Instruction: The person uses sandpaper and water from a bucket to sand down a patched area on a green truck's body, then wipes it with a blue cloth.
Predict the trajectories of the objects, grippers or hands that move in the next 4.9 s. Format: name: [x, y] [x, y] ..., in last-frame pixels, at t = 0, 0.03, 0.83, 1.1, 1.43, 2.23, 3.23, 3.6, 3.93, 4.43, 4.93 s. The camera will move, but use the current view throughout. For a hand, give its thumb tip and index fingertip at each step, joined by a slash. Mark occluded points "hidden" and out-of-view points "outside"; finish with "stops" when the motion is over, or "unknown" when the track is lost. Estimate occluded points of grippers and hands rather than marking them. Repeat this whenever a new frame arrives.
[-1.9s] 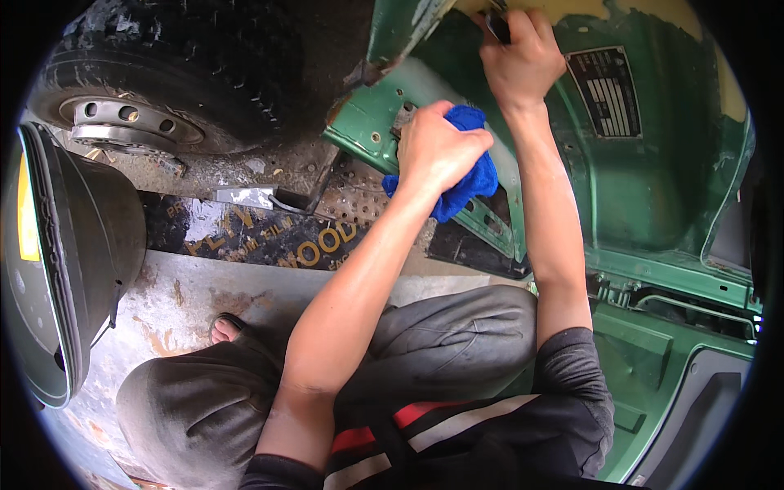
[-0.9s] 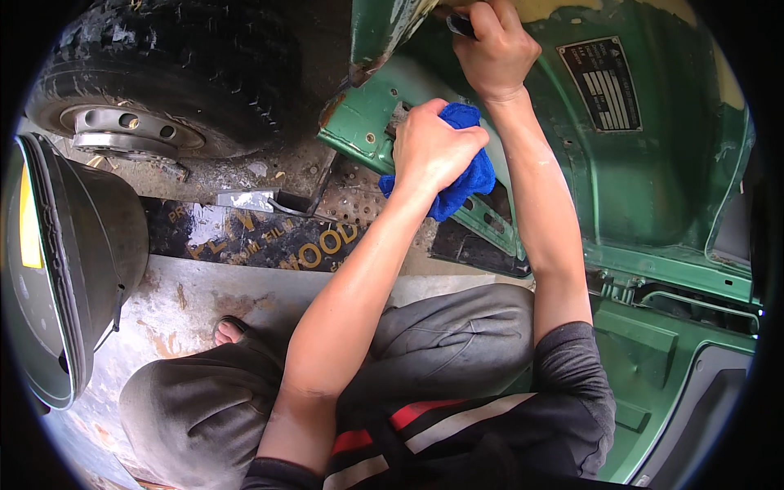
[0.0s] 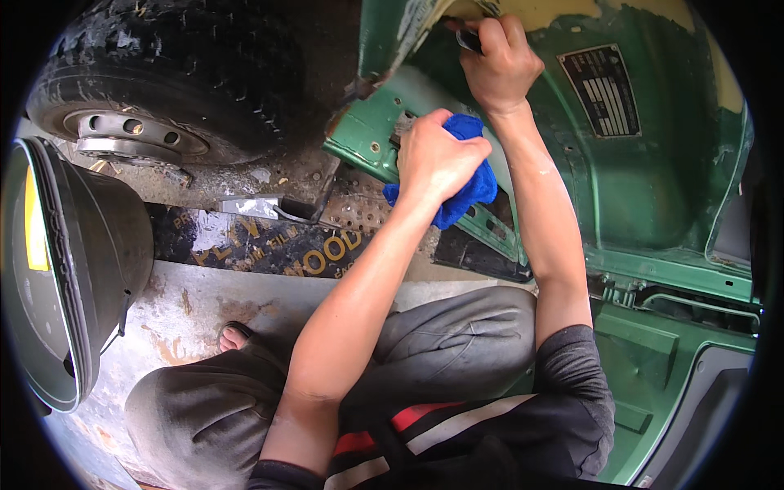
blue cloth: [470, 179] [466, 178] [468, 188] [466, 191] [464, 193] [463, 197] [471, 190] [477, 199] stops
folded black sandpaper: [469, 40] [467, 39] [442, 96] [438, 104] [438, 102] [452, 44] [463, 37] [471, 48] [494, 38] [469, 49] [466, 56]
left hand: [478, 143]/[461, 141] [475, 144]/[461, 142] [478, 153]/[462, 145] [474, 152]/[460, 145] [477, 156]/[463, 145] [482, 162]/[467, 152] stops
right hand: [467, 29]/[479, 37] [468, 32]/[479, 40] [457, 87]/[463, 86] [446, 96]/[450, 92] [450, 94]/[456, 89] [468, 55]/[469, 47] [469, 41]/[467, 28] [468, 47]/[473, 43] [474, 42]/[481, 35] [471, 46]/[480, 44] [455, 44]/[475, 52]

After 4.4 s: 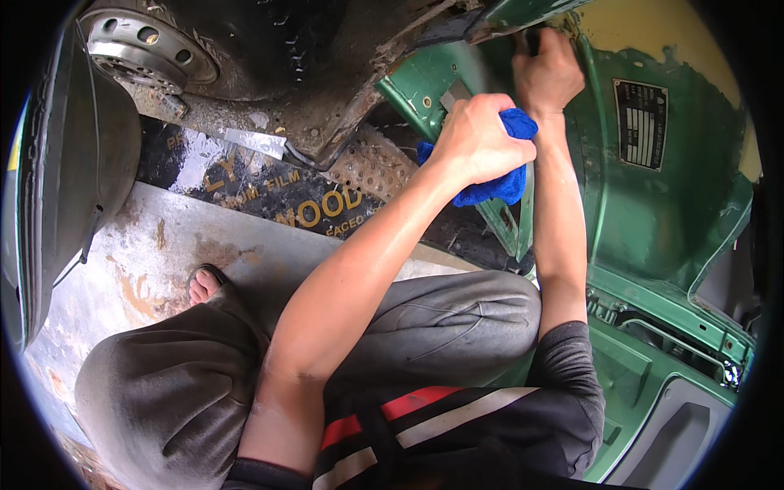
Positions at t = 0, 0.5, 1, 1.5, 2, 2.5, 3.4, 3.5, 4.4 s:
blue cloth: [505, 176] [504, 178] [503, 178] [504, 178] [509, 178] [507, 177] [504, 174] [510, 183] [485, 167]
folded black sandpaper: [530, 40] [527, 46] [542, 39] [534, 38] [538, 40] [549, 41] [531, 34] [550, 48] [508, 35]
left hand: [526, 150]/[513, 134] [523, 148]/[511, 132] [523, 148]/[511, 133] [524, 145]/[509, 132] [529, 149]/[514, 132] [529, 148]/[512, 134] [524, 145]/[508, 132] [521, 141]/[507, 128] [508, 126]/[498, 115]
right hand: [533, 38]/[543, 40] [520, 32]/[536, 45] [548, 44]/[553, 41] [533, 36]/[538, 35] [517, 27]/[537, 34] [528, 31]/[547, 38] [520, 27]/[540, 33] [534, 37]/[546, 41] [513, 27]/[516, 30]

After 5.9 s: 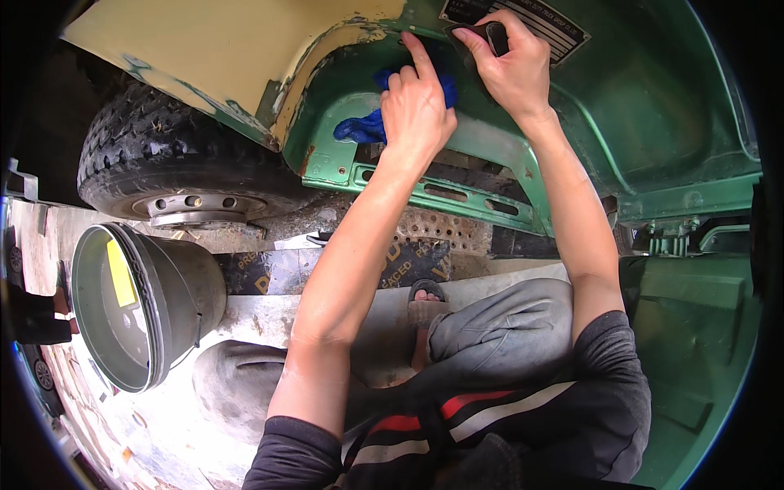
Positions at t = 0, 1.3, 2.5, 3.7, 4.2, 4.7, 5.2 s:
blue cloth: [377, 118] [419, 116] [399, 130] [406, 131] [411, 129] stops
folded black sandpaper: [494, 38] [406, 52] [352, 50] [357, 48] [374, 43] [377, 41] [380, 44]
left hand: [438, 100]/[398, 36] [423, 125]/[404, 89] [408, 144]/[406, 113] [412, 143]/[409, 113] stops
right hand: [460, 29]/[477, 30] [408, 48]/[396, 39] [379, 48]/[388, 48] [384, 45]/[391, 44] [398, 45]/[395, 39] stops

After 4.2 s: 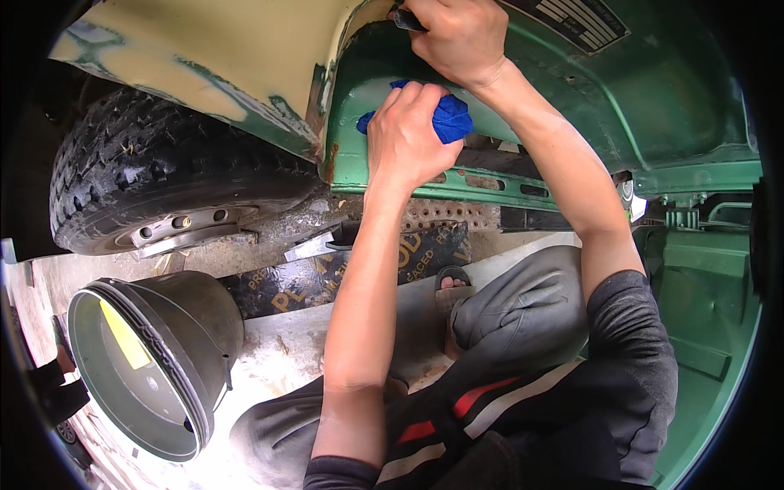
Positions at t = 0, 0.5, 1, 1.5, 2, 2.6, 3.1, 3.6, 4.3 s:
folded black sandpaper: [408, 21] [411, 19] [415, 22] [418, 21] [395, 22] [434, 29] [444, 27] [442, 19] [449, 12]
right hand: [435, 25]/[437, 18] [438, 25]/[438, 17] [431, 24]/[439, 21] [427, 21]/[432, 19] [419, 23]/[428, 25] [432, 24]/[441, 26] [442, 24]/[448, 20] [426, 15]/[444, 15] [431, 6]/[451, 8]

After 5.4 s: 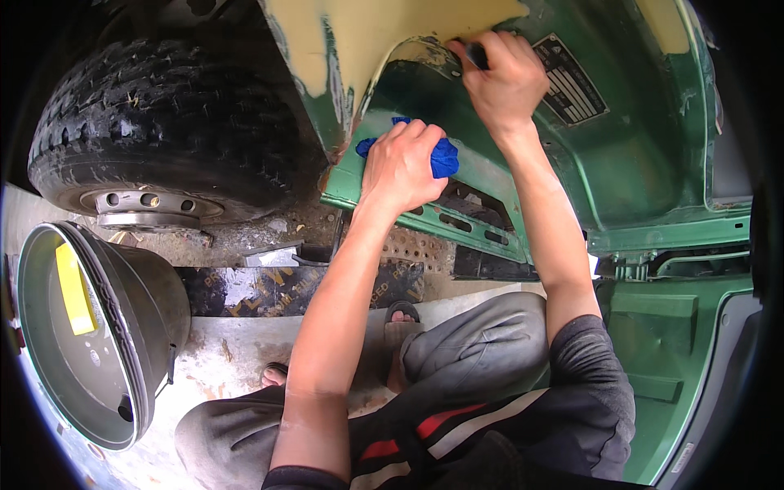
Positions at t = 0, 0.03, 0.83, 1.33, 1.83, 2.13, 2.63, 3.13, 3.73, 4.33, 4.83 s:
blue cloth: [441, 157] [440, 156] [439, 156] [438, 156] [445, 157] [444, 154] [446, 155] [448, 153] [451, 157] [437, 155] [419, 157]
folded black sandpaper: [477, 54] [468, 50] [453, 39] [466, 47] [458, 39] [458, 30] [462, 31] [464, 28] [497, 54] [441, 33] [416, 31]
left hand: [437, 170]/[441, 144] [435, 170]/[440, 143] [433, 169]/[437, 142] [433, 168]/[437, 141] [438, 168]/[440, 142] [438, 165]/[439, 141] [441, 169]/[441, 143] [441, 168]/[442, 143] [437, 167]/[438, 143] [432, 173]/[440, 139] [411, 171]/[422, 133]
right hand: [455, 45]/[476, 48] [456, 46]/[476, 49] [444, 37]/[456, 30] [473, 51]/[472, 39] [471, 48]/[468, 33] [459, 36]/[461, 26] [459, 37]/[465, 27] [456, 32]/[464, 20] [455, 40]/[469, 28] [450, 43]/[458, 34] [435, 32]/[436, 29]

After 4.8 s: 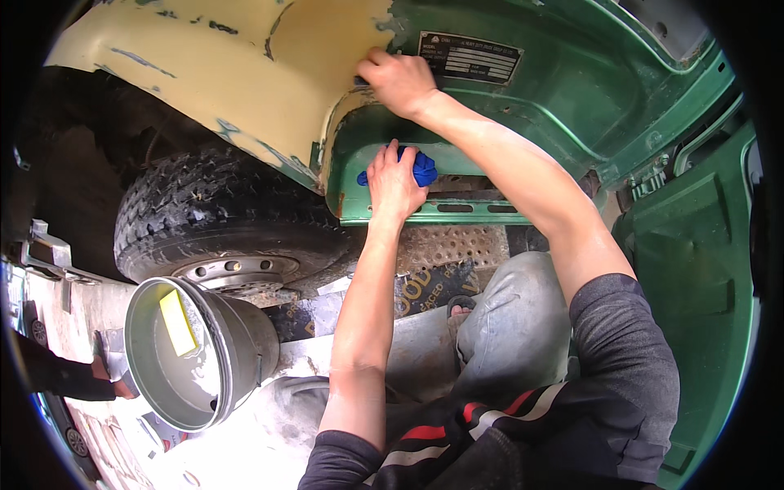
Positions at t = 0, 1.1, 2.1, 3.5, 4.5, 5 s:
blue cloth: [420, 168] [181, 348] [298, 25] [458, 128] [430, 161] [428, 157]
folded black sandpaper: [363, 81] [442, 162] [454, 176] [451, 205] [440, 75] [416, 74]
left hand: [420, 180]/[414, 149] [180, 353]/[168, 335] [257, 33]/outside [450, 134]/[440, 115] [428, 169]/[415, 147] [435, 171]/[420, 147]
right hand: [376, 74]/[375, 72] [429, 146]/[427, 127] [433, 161]/[439, 151] [411, 155]/[405, 157] [423, 80]/[432, 69] [411, 80]/[423, 75]

